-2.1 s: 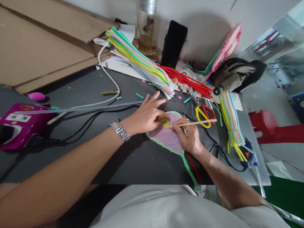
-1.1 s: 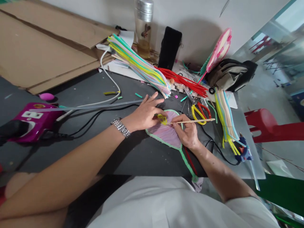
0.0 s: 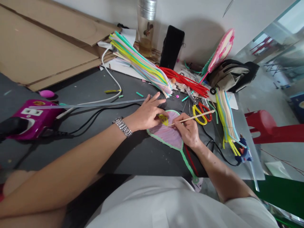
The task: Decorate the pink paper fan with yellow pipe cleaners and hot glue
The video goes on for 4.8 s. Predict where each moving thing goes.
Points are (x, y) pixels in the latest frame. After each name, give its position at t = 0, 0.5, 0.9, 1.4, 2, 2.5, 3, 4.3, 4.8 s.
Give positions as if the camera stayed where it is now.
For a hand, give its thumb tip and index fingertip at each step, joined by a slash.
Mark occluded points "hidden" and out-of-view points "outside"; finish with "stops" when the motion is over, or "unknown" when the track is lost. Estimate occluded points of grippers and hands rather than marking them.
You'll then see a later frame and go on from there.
pink fan with green rim and handle: (168, 132) (169, 131) (169, 130) (169, 130) (170, 129) (173, 130) (174, 134) (126, 169) (111, 171)
thin wooden stick: (192, 118) (201, 112) (255, 123) (218, 135) (226, 168) (210, 142) (222, 152) (198, 137) (198, 137)
left hand: (160, 119)/(168, 118) (160, 118)/(168, 116) (161, 104)/(162, 106) (157, 140)/(154, 137) (156, 131)/(151, 124) (156, 127)/(153, 125) (160, 131)/(158, 123) (84, 222)/(103, 181) (99, 188)/(108, 166)
right hand: (174, 120)/(174, 126) (188, 112)/(189, 116) (234, 123)/(234, 124) (210, 141)/(211, 140) (225, 181)/(227, 183) (210, 155)/(209, 155) (222, 162)/(220, 161) (168, 178)/(168, 178) (208, 118)/(207, 121)

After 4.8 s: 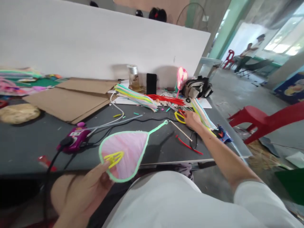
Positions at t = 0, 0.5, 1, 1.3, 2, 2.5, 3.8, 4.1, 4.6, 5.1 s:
pink fan with green rim and handle: (123, 154) (127, 150) (132, 150) (134, 150) (135, 153) (138, 154) stops
scissors with red and yellow handles: (180, 115) (185, 107) (167, 156) (165, 156) (166, 156) (167, 155) (165, 158) stops
left hand: (118, 158)/(121, 153) (122, 159)/(126, 153) (129, 161)/(133, 156) (130, 161)/(135, 158) stops
right hand: (185, 115)/(186, 119) (181, 114)/(181, 116) (170, 163)/(178, 162) (167, 162)/(177, 161) (169, 161)/(177, 159) (171, 160)/(178, 155) (169, 163)/(177, 161) (170, 163)/(178, 162) (172, 162)/(178, 159) (169, 163)/(178, 160)

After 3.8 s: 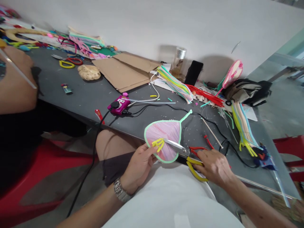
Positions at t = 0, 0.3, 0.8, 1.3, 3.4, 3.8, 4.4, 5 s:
pink fan with green rim and handle: (164, 139) (164, 140) (165, 139) (165, 139) (160, 118) (170, 117) (185, 125) (187, 121)
scissors with red and yellow handles: (188, 153) (188, 154) (190, 154) (190, 154) hidden hidden (278, 138) (278, 138)
left hand: (163, 145)/(165, 142) (162, 145)/(165, 142) (162, 145)/(166, 141) (163, 145)/(167, 142) (157, 106)/(157, 104) (174, 97)/(172, 103) (180, 104)/(183, 107) (188, 118)/(187, 111)

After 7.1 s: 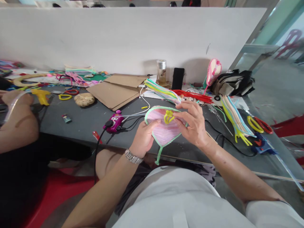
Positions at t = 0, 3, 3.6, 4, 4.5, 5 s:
pink fan with green rim and handle: (163, 125) (150, 131) (154, 131) stops
scissors with red and yellow handles: (257, 124) (220, 139) (182, 139) (181, 138) stops
left hand: (165, 122)/(165, 118) (151, 132)/(150, 127) (155, 132)/(155, 128) stops
right hand: (176, 119)/(172, 116) (207, 145)/(211, 140) (184, 145)/(188, 139) (182, 146)/(185, 137) (183, 145)/(184, 135) (183, 143)/(186, 140)

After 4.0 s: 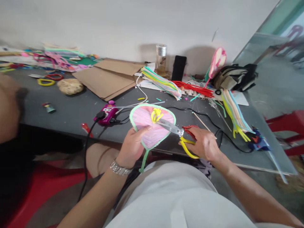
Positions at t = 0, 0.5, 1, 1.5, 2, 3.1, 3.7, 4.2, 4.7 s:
scissors with red and yellow handles: (182, 134) (181, 134) (179, 133) (178, 131) (178, 132) (176, 136) (177, 130) (177, 131) (176, 133)
right hand: (182, 141)/(186, 132) (184, 140)/(185, 130) (183, 138)/(186, 135) (182, 138)/(186, 134) (182, 138)/(185, 133) (180, 139)/(186, 140) (180, 136)/(188, 132) (178, 137)/(187, 135) (178, 138)/(187, 139)

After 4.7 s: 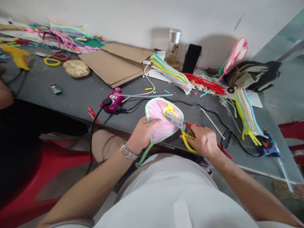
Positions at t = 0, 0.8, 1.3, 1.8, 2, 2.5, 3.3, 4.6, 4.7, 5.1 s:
pink fan with green rim and handle: (163, 119) (158, 118) (124, 111) (121, 112) (126, 110) (133, 111) (135, 111) (108, 114) stops
scissors with red and yellow handles: (183, 128) (197, 119) (193, 107) (179, 98) stops
short yellow pipe cleaner offcut: hidden hidden hidden hidden hidden (147, 104) (147, 119) hidden hidden (143, 113)
left hand: (167, 121)/(167, 118) (160, 118)/(159, 115) (129, 112)/(128, 106) (120, 113)/(120, 106) (127, 111)/(127, 104) (136, 111)/(136, 106) (135, 111)/(135, 107) unknown
right hand: (183, 133)/(192, 135) (196, 124)/(202, 126) (194, 112)/(199, 112) (181, 101)/(184, 101) (165, 94)/(164, 97) (147, 105)/(144, 107) (149, 121)/(144, 123) (159, 118)/(156, 120) (156, 114)/(154, 116) (157, 99)/(156, 100)

